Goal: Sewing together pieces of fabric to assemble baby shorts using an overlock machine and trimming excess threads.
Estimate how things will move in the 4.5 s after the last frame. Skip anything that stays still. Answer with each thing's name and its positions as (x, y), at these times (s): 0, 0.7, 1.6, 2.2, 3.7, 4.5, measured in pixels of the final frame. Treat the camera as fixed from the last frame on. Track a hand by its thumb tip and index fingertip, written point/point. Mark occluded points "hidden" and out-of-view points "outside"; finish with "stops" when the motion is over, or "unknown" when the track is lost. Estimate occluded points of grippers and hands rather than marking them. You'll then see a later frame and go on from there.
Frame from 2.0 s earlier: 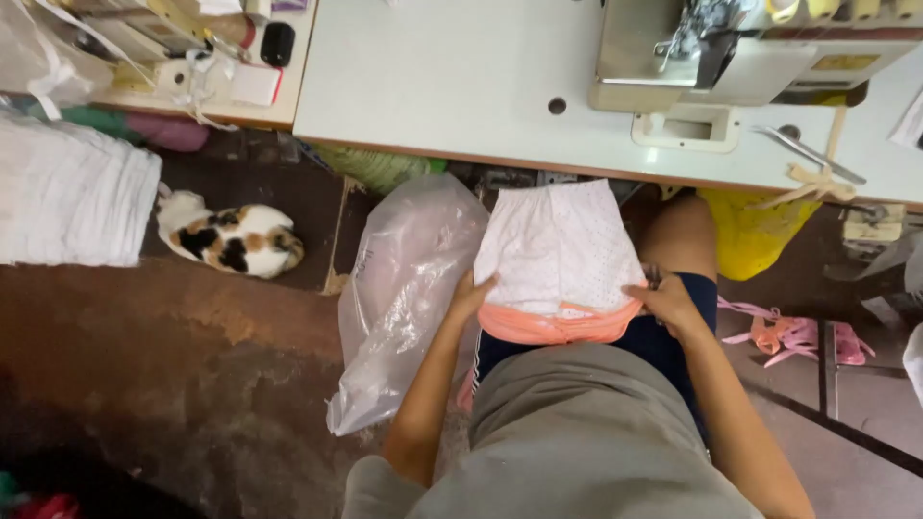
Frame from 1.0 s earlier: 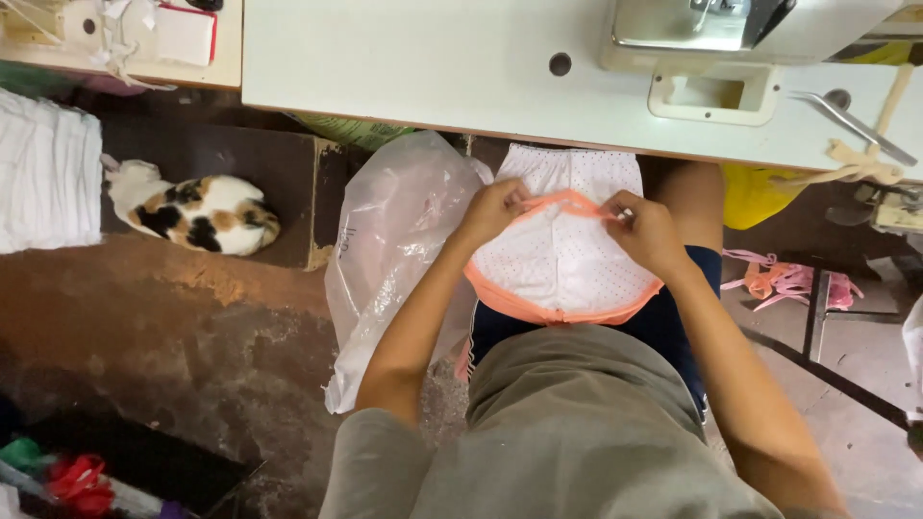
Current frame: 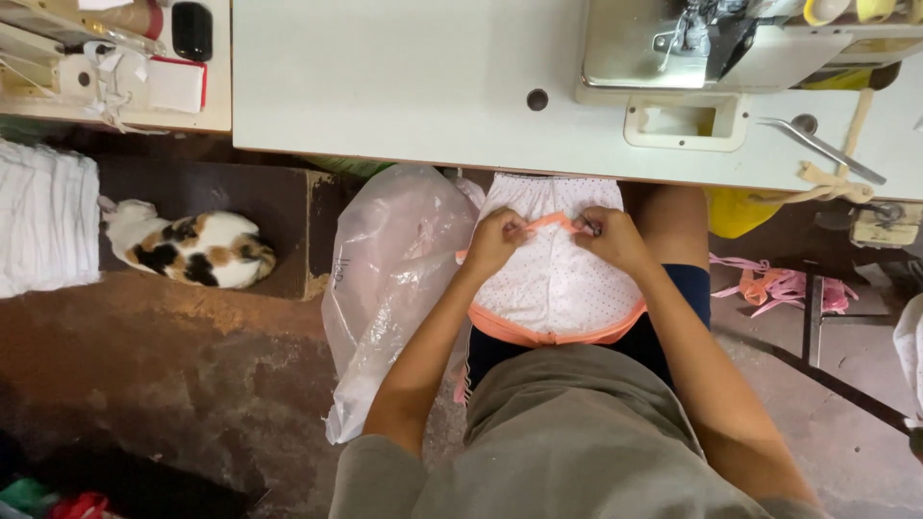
white dotted baby shorts with orange trim: (552, 209) (567, 213) (646, 129) (622, 114) (617, 109) (625, 115)
small dark thread snips: (588, 225) (665, 215) (781, 117) (763, 107) (764, 92) (762, 95)
left hand: (532, 237)/(527, 229) (560, 207)/(557, 195) (704, 89)/(713, 30) outside outside (614, 8)/(611, 21)
right hand: (576, 239)/(577, 228) (619, 236)/(625, 226) (724, 101)/(743, 88) (707, 94)/(733, 72) (711, 87)/(713, 92) (704, 91)/(703, 96)

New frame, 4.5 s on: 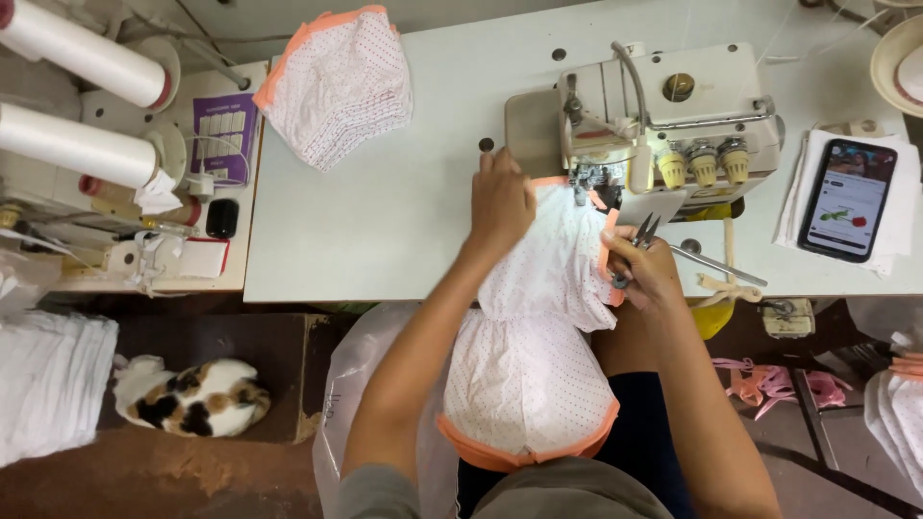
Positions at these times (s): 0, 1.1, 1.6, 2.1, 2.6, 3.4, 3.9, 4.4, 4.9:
white dotted baby shorts with orange trim: (549, 257) (540, 166) (511, 152) (541, 200) (537, 230) (530, 235) (539, 274) (460, 368) (371, 221)
small dark thread snips: (643, 235) (632, 243) (628, 240) (628, 238) (625, 243) (569, 274) (565, 218) (575, 273) (469, 259)
left hand: (524, 188)/(525, 196) (537, 254)/(568, 240) (515, 218)/(521, 193) (516, 247)/(507, 254) (566, 220)/(567, 185) (524, 216)/(530, 174) (524, 227)/(522, 226) (444, 351)/(450, 318) (338, 288)/(340, 281)
right hand: (601, 236)/(604, 238) (588, 238)/(587, 246) (592, 227)/(598, 251) (609, 213)/(582, 240) (587, 239)/(589, 242) (554, 273)/(556, 268) (561, 233)/(555, 220) (547, 288)/(543, 275) (457, 258)/(444, 251)

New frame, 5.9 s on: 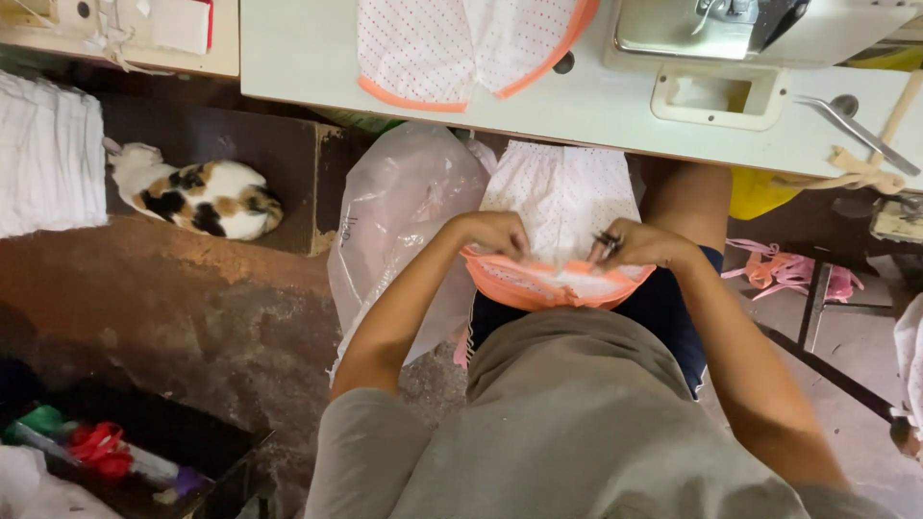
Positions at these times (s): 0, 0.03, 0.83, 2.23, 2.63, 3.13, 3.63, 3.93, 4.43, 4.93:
white dotted baby shorts with orange trim: (560, 216) (560, 214) (572, 197) (680, 94) (673, 91) (688, 84) (669, 81) outside outside outside
small dark thread snips: (607, 244) (609, 239) (651, 187) (795, 109) (802, 108) (789, 105) (797, 98) (766, 108) (771, 78) (795, 112)
left hand: (525, 260)/(530, 258) (525, 251)/(530, 252) (555, 190)/(547, 181) (687, 4)/outside outside (668, 36)/(661, 41) (570, 117)/(576, 49) (688, 90)/(735, 52) (620, 48)/(681, 6) outside
right hand: (588, 272)/(595, 264) (589, 264)/(596, 258) (612, 199)/(622, 194) (746, 83)/(742, 89) (755, 80)/(749, 93) (752, 77)/(739, 85) (753, 75)/(743, 82) (715, 87)/(704, 89) (726, 42)/(711, 79) (766, 76)/(728, 112)

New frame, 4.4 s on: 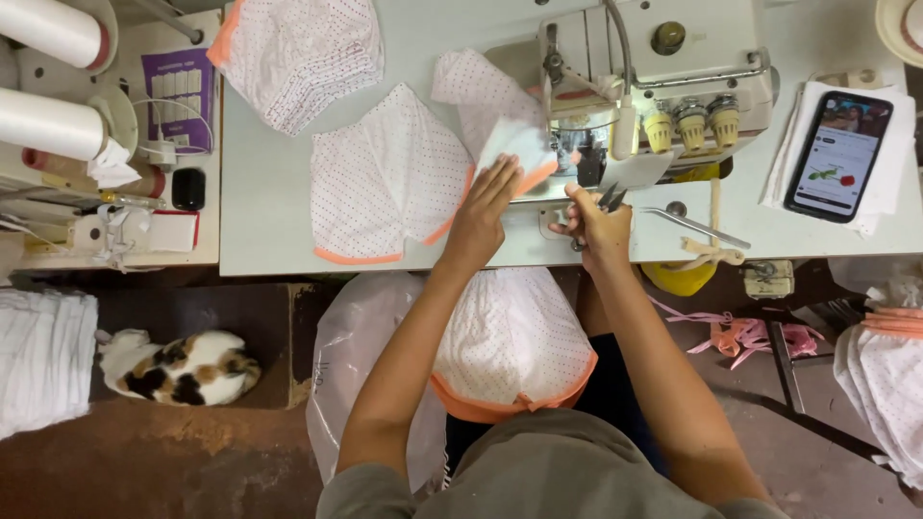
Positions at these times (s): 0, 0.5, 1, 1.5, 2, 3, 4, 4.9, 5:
white dotted baby shorts with orange trim: (498, 127) (491, 131) (505, 192) (530, 215) (508, 174) (506, 323) (374, 198) stops
white dotted baby shorts with orange trim: (513, 342) (513, 342) (513, 342) (513, 342) (513, 342) (513, 342) (513, 342) (498, 307) (496, 306)
small dark thread snips: (609, 202) (628, 223) (591, 220) (624, 225) (530, 193) (569, 287) (534, 340) (556, 297) (552, 307)
left hand: (496, 201)/(524, 171) (478, 124)/(469, 124) (522, 200)/(539, 189) (561, 184)/(554, 151) (519, 133)/(527, 86) (506, 338)/(521, 332) (428, 347)/(435, 333) (473, 315)/(472, 314) (472, 314)/(470, 304)
right hand: (569, 185)/(570, 208) (599, 204)/(585, 230) (550, 205)/(559, 214) (589, 212)/(594, 216) (533, 197)/(531, 192) (543, 328)/(525, 315) (516, 355)/(505, 344) (546, 304)/(542, 299) (536, 311)/(536, 308)

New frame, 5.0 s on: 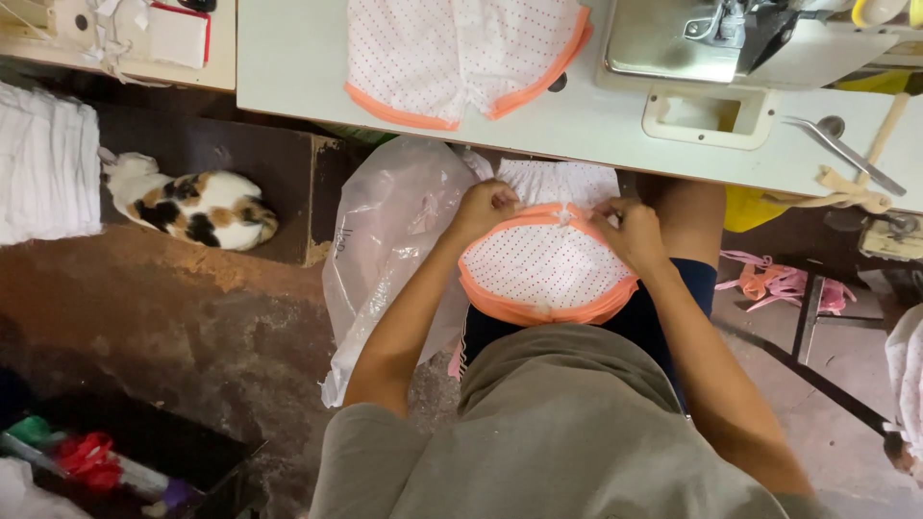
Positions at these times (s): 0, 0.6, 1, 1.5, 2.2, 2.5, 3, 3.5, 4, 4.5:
white dotted baby shorts with orange trim: (552, 205) (561, 202) (563, 197) (558, 199) (645, 217) (653, 137) (649, 126) (652, 121) (661, 117) (647, 117)
small dark thread snips: (613, 218) (603, 242) (623, 216) (614, 214) (828, 211) (793, 145) (801, 143) (787, 126) stops
left hand: (521, 208)/(520, 197) (540, 228)/(538, 220) (541, 206)/(540, 204) (546, 212)/(541, 206) (708, 115)/(702, 104) (691, 54)/(699, 54) (721, 83)/(728, 38) outside outside outside
right hand: (593, 219)/(593, 215) (585, 240)/(593, 235) (593, 219)/(595, 212) (585, 225)/(588, 215) (738, 204)/(756, 206) (730, 135)/(746, 121) (750, 117)/(758, 116) (753, 101)/(764, 102) (744, 103)/(762, 110) (742, 97)/(752, 94)

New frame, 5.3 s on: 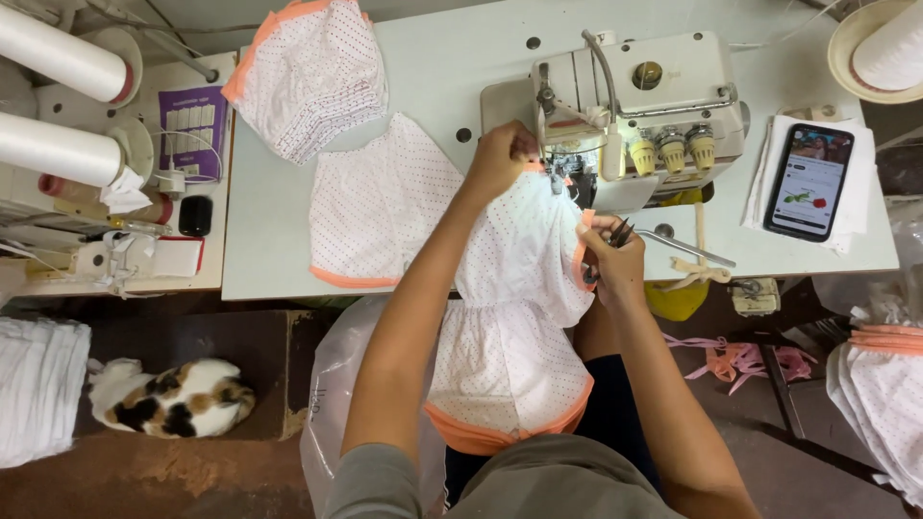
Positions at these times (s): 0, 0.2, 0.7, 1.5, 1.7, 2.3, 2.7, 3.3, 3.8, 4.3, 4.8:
white dotted baby shorts with orange trim: (522, 242) (520, 242) (524, 248) (520, 249) (531, 256) (542, 244) (499, 161) (496, 155) (481, 142) (504, 228) (519, 223)
small dark thread snips: (619, 235) (619, 234) (617, 234) (618, 234) (622, 236) (629, 232) (608, 241) (602, 229) (609, 241) (583, 245) (597, 254)
left hand: (527, 153)/(537, 152) (514, 141)/(527, 118) (524, 155)/(538, 146) (527, 153)/(536, 154) (517, 182)/(521, 187) (534, 232)/(487, 187) (543, 262)/(561, 219) (486, 223)/(513, 188) (484, 169)/(485, 172) (532, 210)/(541, 181) (546, 200)/(545, 173)
right hand: (579, 229)/(587, 227) (579, 229)/(587, 226) (579, 228)/(585, 226) (580, 229)/(585, 226) (587, 222)/(584, 226) (596, 224)/(592, 225) (571, 236)/(571, 243) (565, 210)/(571, 240) (594, 229)/(570, 240) (545, 239)/(553, 243) (574, 236)/(582, 231)

